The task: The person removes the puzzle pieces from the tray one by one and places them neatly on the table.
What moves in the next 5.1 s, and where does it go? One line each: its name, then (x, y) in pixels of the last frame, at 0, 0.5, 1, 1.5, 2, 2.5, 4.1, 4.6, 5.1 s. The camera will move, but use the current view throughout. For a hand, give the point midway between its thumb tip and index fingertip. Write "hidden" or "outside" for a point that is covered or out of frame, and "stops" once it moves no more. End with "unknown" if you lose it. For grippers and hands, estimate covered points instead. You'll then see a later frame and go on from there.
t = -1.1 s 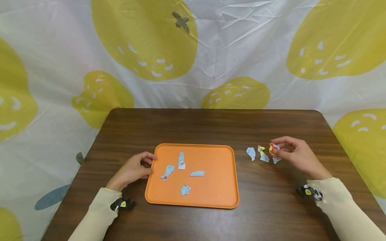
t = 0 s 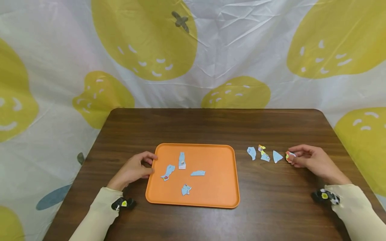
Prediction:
right hand: (286, 153) (288, 152) (287, 147) (277, 144) (263, 143) (248, 145) (203, 164) (202, 170) (204, 173)

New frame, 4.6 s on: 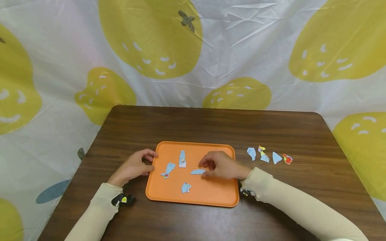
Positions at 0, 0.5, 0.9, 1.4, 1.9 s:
plain light blue strip puzzle piece: (198, 172) (200, 175) (202, 174) (207, 167) (209, 165)
right hand: (202, 169) (205, 171) (205, 169) (207, 163) (208, 160)

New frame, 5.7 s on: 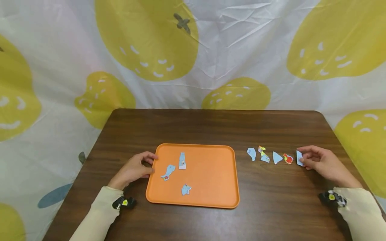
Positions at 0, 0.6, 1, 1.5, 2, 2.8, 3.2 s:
right hand: (295, 153) (294, 154) (292, 152) (279, 149) (264, 148) (236, 145) (222, 146)

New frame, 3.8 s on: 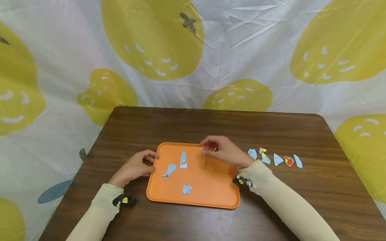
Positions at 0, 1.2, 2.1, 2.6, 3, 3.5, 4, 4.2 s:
long blue puzzle piece with pink end: (183, 160) (183, 160) (183, 160) (186, 161) (191, 157) (197, 156) (204, 152) (207, 151)
right hand: (203, 148) (184, 156) (185, 158) (186, 157) (191, 153) (197, 150) (205, 147) (207, 146)

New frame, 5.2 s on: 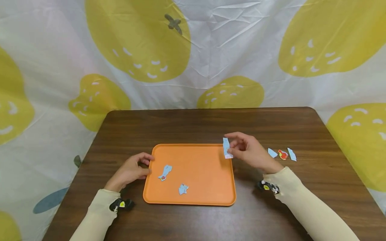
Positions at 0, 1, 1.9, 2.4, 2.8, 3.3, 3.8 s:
long blue puzzle piece with pink end: (227, 148) (264, 144) (291, 145) (304, 147) (303, 152) (300, 154) (300, 154)
right hand: (226, 143) (261, 138) (288, 139) (299, 142) (298, 145) (296, 147) (292, 141)

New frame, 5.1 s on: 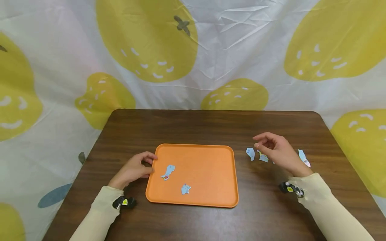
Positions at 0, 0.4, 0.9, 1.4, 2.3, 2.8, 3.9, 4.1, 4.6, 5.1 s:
small jagged blue puzzle piece: (186, 189) (186, 189) (186, 189) (186, 189) (186, 189) (186, 189) (186, 183) (188, 182) (193, 177) (198, 172)
right hand: (252, 142) (235, 147) (219, 148) (203, 154) (187, 180) (187, 182) (188, 178) (190, 178) (193, 172) (199, 168)

